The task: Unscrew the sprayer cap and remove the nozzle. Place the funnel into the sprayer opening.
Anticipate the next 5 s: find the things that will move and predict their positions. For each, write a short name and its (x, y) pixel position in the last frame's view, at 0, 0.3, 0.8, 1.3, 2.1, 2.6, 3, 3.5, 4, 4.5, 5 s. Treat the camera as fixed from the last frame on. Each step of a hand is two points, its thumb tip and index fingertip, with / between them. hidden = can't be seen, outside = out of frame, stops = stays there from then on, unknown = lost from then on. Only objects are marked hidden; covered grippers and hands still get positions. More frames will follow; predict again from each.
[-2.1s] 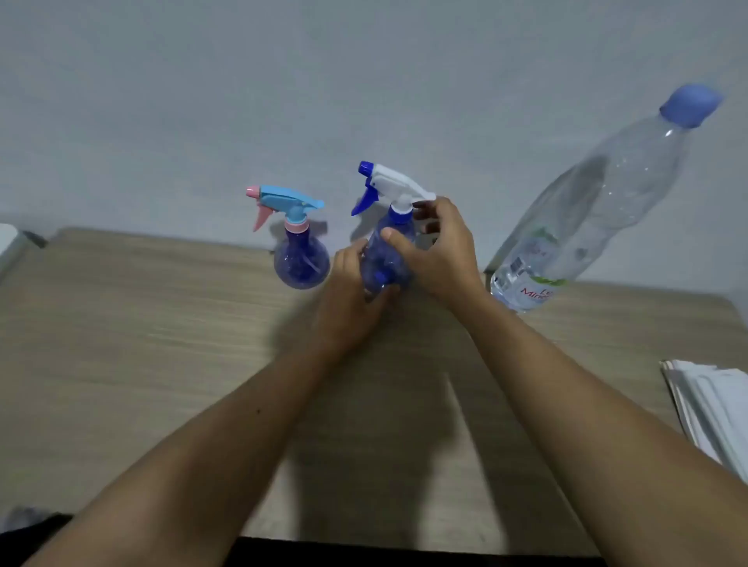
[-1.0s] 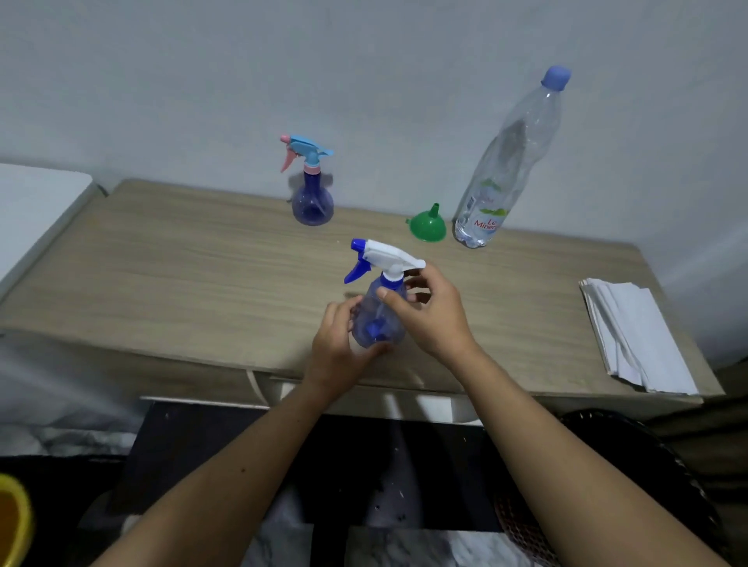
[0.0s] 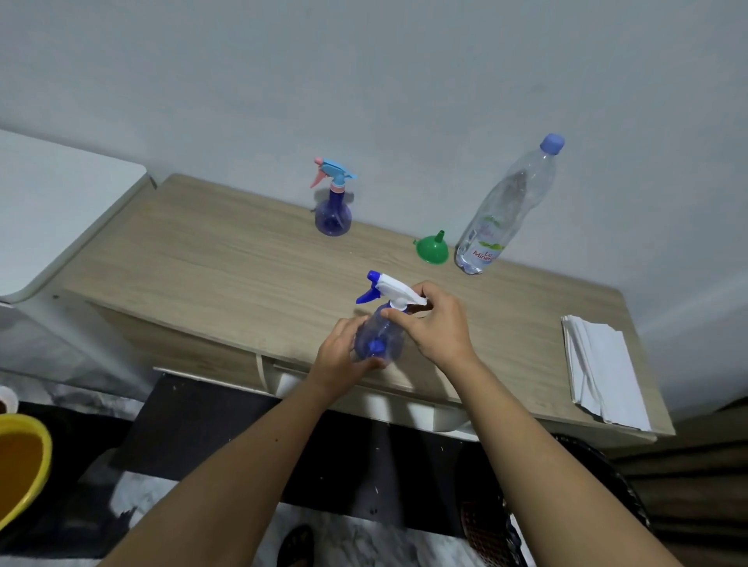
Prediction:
white and blue spray nozzle with tube: (395, 291) (395, 292) (394, 296) (398, 286) (394, 293) (395, 293) (401, 283) (464, 207) (508, 231) (442, 319) (428, 332)
right hand: (384, 314)/(404, 307) (391, 322)/(397, 297) (396, 318)/(403, 300) (388, 316)/(413, 305) (391, 320)/(406, 300) (398, 317)/(408, 298) (394, 304)/(413, 287) (451, 236)/(484, 210) (496, 257)/(527, 235) (446, 334)/(456, 318) (429, 344)/(442, 332)

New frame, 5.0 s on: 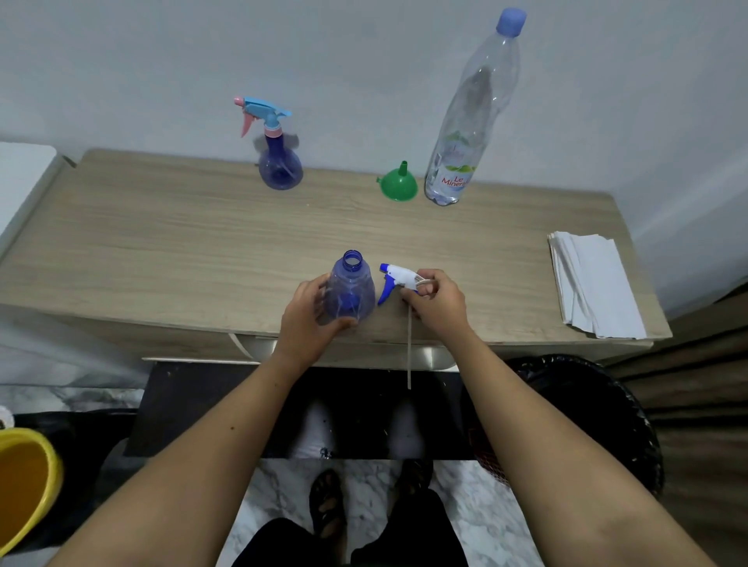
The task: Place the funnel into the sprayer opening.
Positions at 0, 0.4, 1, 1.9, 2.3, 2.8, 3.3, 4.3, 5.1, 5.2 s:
green funnel: (399, 184) (399, 184) (399, 184) (392, 184) (400, 181) (424, 221) (415, 244) (371, 238) (358, 240) (358, 239)
right hand: (404, 291)/(417, 276) (403, 278)/(422, 265) (395, 210)/(423, 182) (388, 198)/(401, 175) (392, 192)/(409, 167) (413, 227)/(423, 195) (392, 254)/(410, 228) (332, 273)/(350, 213) (336, 270)/(351, 214) (337, 269)/(354, 211)

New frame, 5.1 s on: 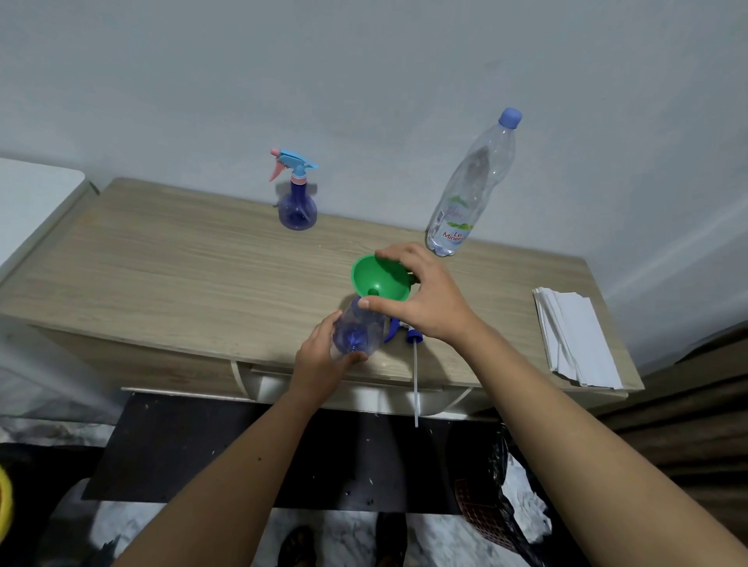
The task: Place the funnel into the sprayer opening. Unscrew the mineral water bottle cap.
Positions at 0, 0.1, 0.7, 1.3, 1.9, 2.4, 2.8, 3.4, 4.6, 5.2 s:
large clear mineral water bottle: (471, 189) (471, 189) (471, 189) (471, 189) (471, 189) (476, 181) (473, 188) (508, 286) (497, 307) (493, 308)
light blue bottle cap: (510, 118) (510, 118) (510, 118) (510, 118) (510, 118) (513, 118) (509, 122) (568, 218) (612, 248) (620, 251)
left hand: (367, 358)/(344, 316) (369, 356)/(345, 317) (369, 357)/(341, 318) (381, 372)/(346, 354) (467, 299)/(439, 275) (473, 223)/(429, 197) (486, 222)/(447, 199) (515, 328)/(478, 288) (502, 350)/(482, 306) (504, 352)/(480, 307)
right hand: (362, 303)/(376, 255) (363, 302)/(379, 253) (392, 282)/(403, 245) (458, 267)/(467, 249) (492, 247)/(498, 230) (477, 186)/(504, 162) (480, 186)/(508, 161) (521, 288)/(561, 255) (581, 251)/(577, 236) (584, 252)/(590, 240)

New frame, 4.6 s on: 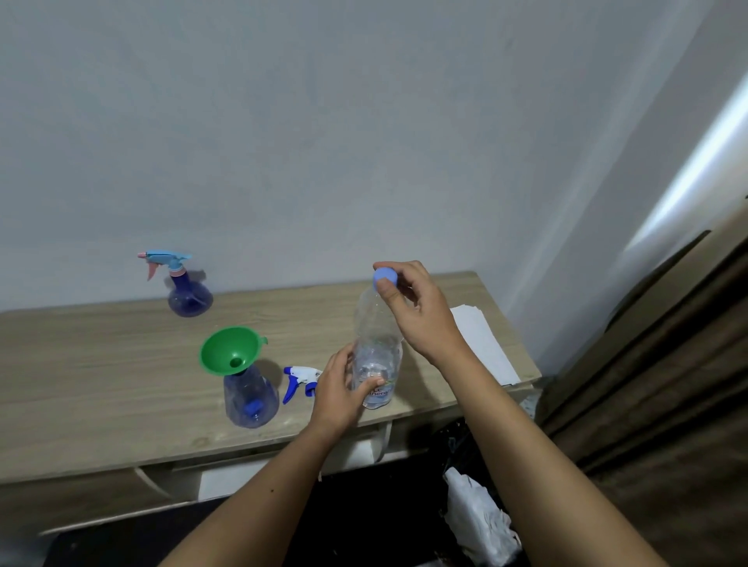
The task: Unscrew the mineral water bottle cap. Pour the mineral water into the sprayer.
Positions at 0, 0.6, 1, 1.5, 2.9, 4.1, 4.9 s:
large clear mineral water bottle: (379, 340) (376, 342) (375, 340) (377, 339) (371, 338) (380, 339) (349, 383)
light blue bottle cap: (385, 278) (387, 279) (388, 280) (391, 276) (420, 384) hidden hidden
left hand: (381, 381)/(358, 345) (383, 382)/(357, 345) (383, 382)/(359, 343) (384, 382)/(359, 347) (380, 386)/(358, 348) (270, 412)/(256, 406) (250, 391)/(236, 373)
right hand: (378, 283)/(379, 270) (377, 284)/(386, 272) (389, 281)/(389, 273) (386, 279)/(384, 260) (416, 398)/(420, 381) (355, 352)/(392, 320) (321, 381)/(351, 329)

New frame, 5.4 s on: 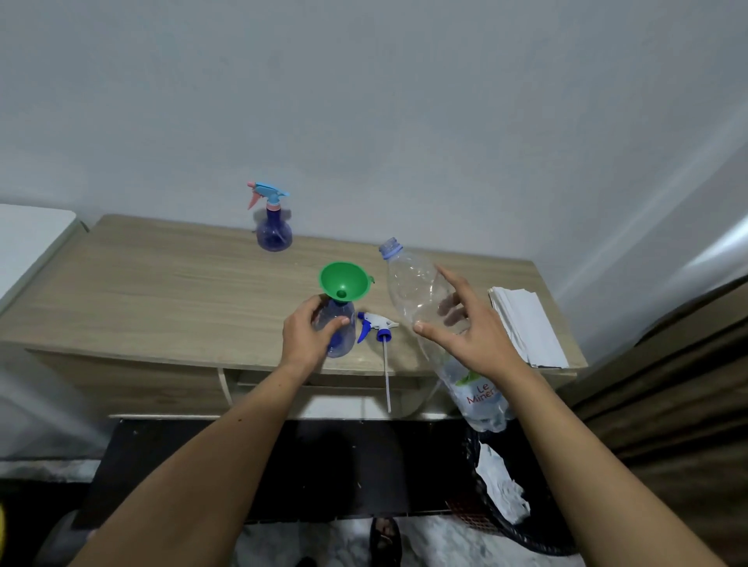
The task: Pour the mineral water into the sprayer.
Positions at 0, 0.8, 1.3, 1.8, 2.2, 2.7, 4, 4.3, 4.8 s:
large clear mineral water bottle: (442, 333) (459, 309) (462, 300) (469, 295) (470, 295) (441, 309) (463, 279) (464, 272) (464, 272)
right hand: (418, 327)/(440, 267) (419, 322)/(417, 264) (421, 315)/(413, 258) (426, 310)/(414, 254) (427, 308)/(416, 251) (417, 324)/(419, 265) (453, 288)/(489, 255) (452, 298)/(487, 274) (393, 314)/(413, 289)

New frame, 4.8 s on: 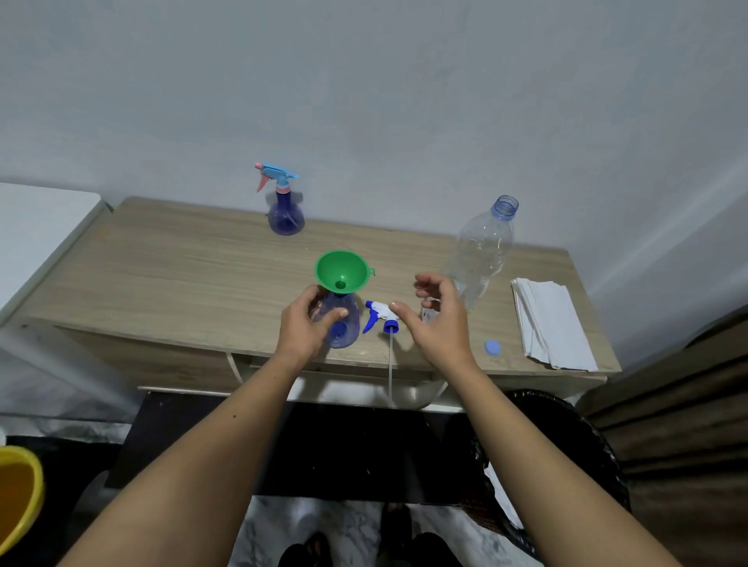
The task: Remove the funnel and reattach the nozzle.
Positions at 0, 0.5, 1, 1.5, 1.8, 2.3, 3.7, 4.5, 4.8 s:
white and blue spray nozzle with tube: (383, 312) (383, 312) (383, 312) (383, 312) (383, 312) (383, 312) (389, 316) (395, 298) (401, 256)
green funnel: (342, 271) (344, 271) (348, 264) (367, 255) (372, 270) stops
right hand: (392, 307)/(416, 281) (359, 292)/(359, 287) (368, 282)/(368, 278) (389, 271)/(389, 267) (388, 284)/(388, 281) (384, 288)/(386, 284) (381, 328)/(401, 319) (386, 319)/(404, 296) (385, 280)/(412, 252)

